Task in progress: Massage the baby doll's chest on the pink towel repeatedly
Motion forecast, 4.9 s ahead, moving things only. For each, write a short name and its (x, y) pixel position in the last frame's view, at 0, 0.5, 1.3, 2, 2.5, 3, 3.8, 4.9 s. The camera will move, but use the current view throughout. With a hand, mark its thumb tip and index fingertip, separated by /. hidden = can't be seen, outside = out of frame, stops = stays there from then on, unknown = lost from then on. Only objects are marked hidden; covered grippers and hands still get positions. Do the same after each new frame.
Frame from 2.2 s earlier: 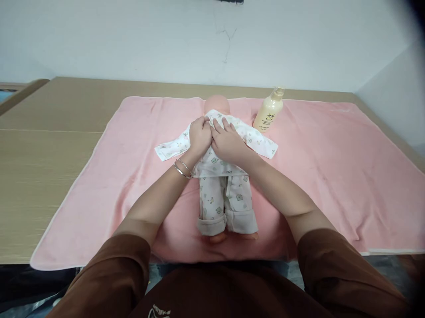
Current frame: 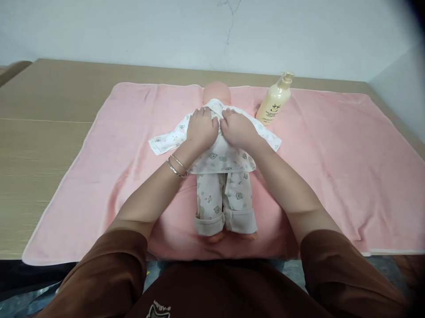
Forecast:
left hand: (216, 119)/(217, 115) (212, 117)/(213, 120) (215, 120)/(211, 111) (209, 115)/(211, 114) (210, 117)/(208, 113) (210, 116)/(211, 117) (212, 116)/(215, 108) (212, 120)/(215, 119)
right hand: (222, 120)/(220, 118) (217, 122)/(220, 116) (222, 116)/(227, 108) (219, 128)/(219, 117) (220, 129)/(217, 120) (219, 128)/(217, 122) (221, 116)/(222, 108) (221, 125)/(221, 121)

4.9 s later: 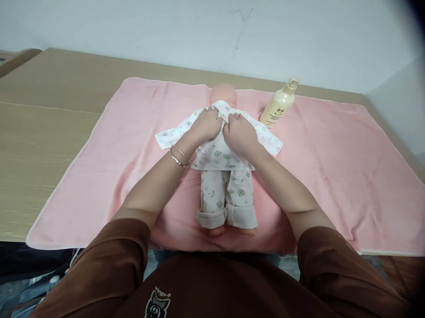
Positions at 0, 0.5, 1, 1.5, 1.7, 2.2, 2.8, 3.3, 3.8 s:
left hand: (218, 118)/(221, 118) (220, 123)/(222, 121) (224, 120)/(223, 110) (220, 118)/(219, 117) (217, 114)/(220, 115) (219, 115)/(220, 108) (206, 82)/(205, 102) (202, 85)/(206, 90) (214, 101)/(219, 94)
right hand: (227, 124)/(227, 120) (227, 117)/(229, 115) (227, 115)/(227, 108) (228, 114)/(224, 106) (223, 121)/(223, 109) (223, 116)/(223, 106) (219, 121)/(217, 107) (217, 122)/(216, 108) (217, 123)/(213, 112)

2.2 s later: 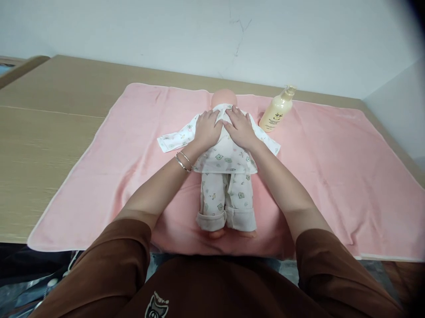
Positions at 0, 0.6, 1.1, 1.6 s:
left hand: (220, 119)/(221, 113) (207, 89)/(206, 107) (204, 91)/(208, 96) (214, 107)/(219, 100)
right hand: (224, 121)/(224, 111) (220, 125)/(218, 112) (218, 126)/(216, 113) (218, 127)/(214, 117)

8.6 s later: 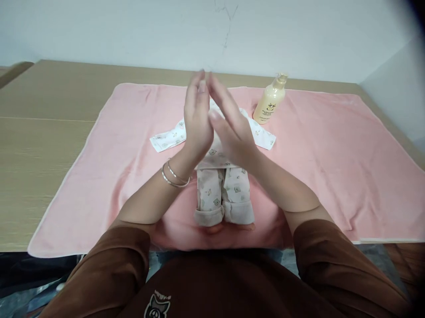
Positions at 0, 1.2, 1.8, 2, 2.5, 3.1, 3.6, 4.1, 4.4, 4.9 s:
right hand: (210, 113)/(199, 83) (209, 128)/(209, 114) (211, 130)/(207, 115) (217, 116)/(218, 104) (219, 120)/(225, 112) (220, 117)/(225, 110) (220, 114)/(225, 109) (220, 115)/(223, 114) (220, 119)/(222, 124) (219, 115)/(223, 109)

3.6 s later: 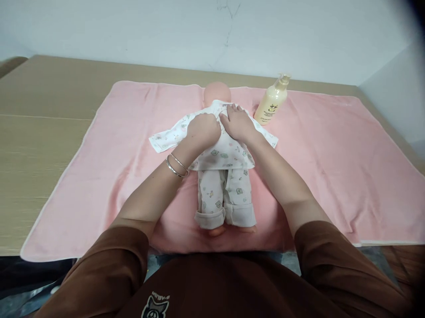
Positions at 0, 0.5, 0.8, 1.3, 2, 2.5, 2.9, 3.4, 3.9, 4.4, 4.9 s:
left hand: (216, 122)/(215, 128) (215, 122)/(215, 125) (213, 116)/(216, 120) (216, 121)/(218, 120) (212, 114)/(213, 114) (213, 115)/(213, 112) (213, 117)/(209, 115) (215, 118)/(214, 111) (214, 119)/(213, 121) (213, 116)/(210, 111) (214, 116)/(211, 113)
right hand: (221, 114)/(227, 109) (221, 115)/(224, 114) (222, 119)/(223, 125) (221, 115)/(224, 108) (219, 116)/(223, 106) (218, 123)/(220, 111) (220, 116)/(222, 105) (220, 115)/(222, 108) (221, 116)/(221, 112) (221, 118)/(224, 116) (220, 116)/(224, 111)

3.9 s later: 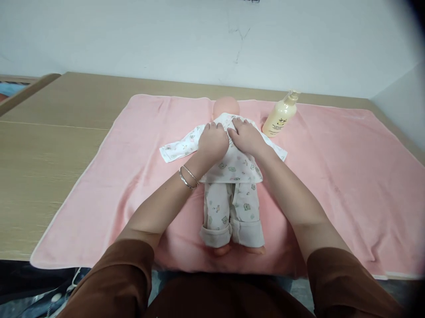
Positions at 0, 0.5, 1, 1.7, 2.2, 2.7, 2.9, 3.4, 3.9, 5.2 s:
left hand: (224, 132)/(222, 132) (223, 129)/(220, 123) (223, 129)/(221, 124) (224, 130)/(224, 132) (222, 132)/(223, 133) (224, 129)/(221, 125) (224, 129)/(219, 120) (224, 129)/(221, 127) (226, 132)/(224, 130) (227, 131)/(222, 128)

